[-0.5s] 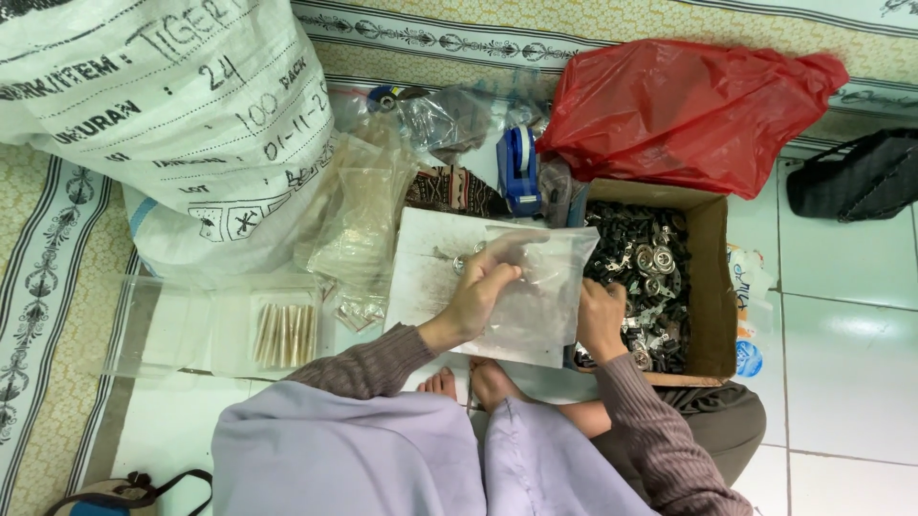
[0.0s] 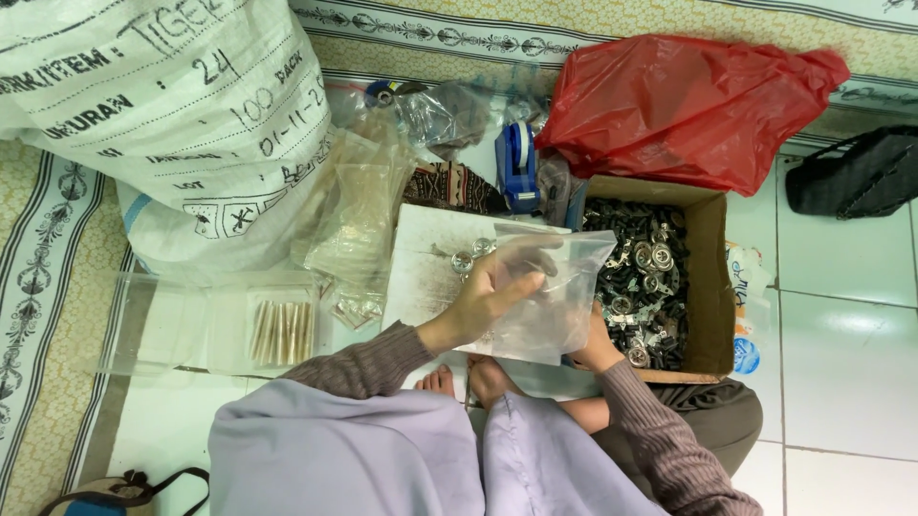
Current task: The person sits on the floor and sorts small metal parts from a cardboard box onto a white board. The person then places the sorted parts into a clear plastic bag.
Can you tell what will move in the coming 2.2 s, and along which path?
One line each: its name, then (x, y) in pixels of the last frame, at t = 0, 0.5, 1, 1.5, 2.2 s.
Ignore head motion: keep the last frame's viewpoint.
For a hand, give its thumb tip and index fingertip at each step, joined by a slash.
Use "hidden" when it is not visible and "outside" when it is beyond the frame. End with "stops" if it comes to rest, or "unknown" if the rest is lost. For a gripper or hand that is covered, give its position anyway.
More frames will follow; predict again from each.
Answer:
clear plastic bag: (542, 294) (553, 287) (541, 290) (532, 280) (560, 261)
left hand: (545, 276)/(559, 246) (561, 317)/(566, 258) (529, 308)/(533, 284) (521, 314)/(529, 297) (523, 279)/(537, 231)
right hand: (560, 302)/(555, 288) (586, 282)/(572, 274) (584, 261)/(566, 264) (602, 260)/(588, 240) (623, 264)/(617, 222)

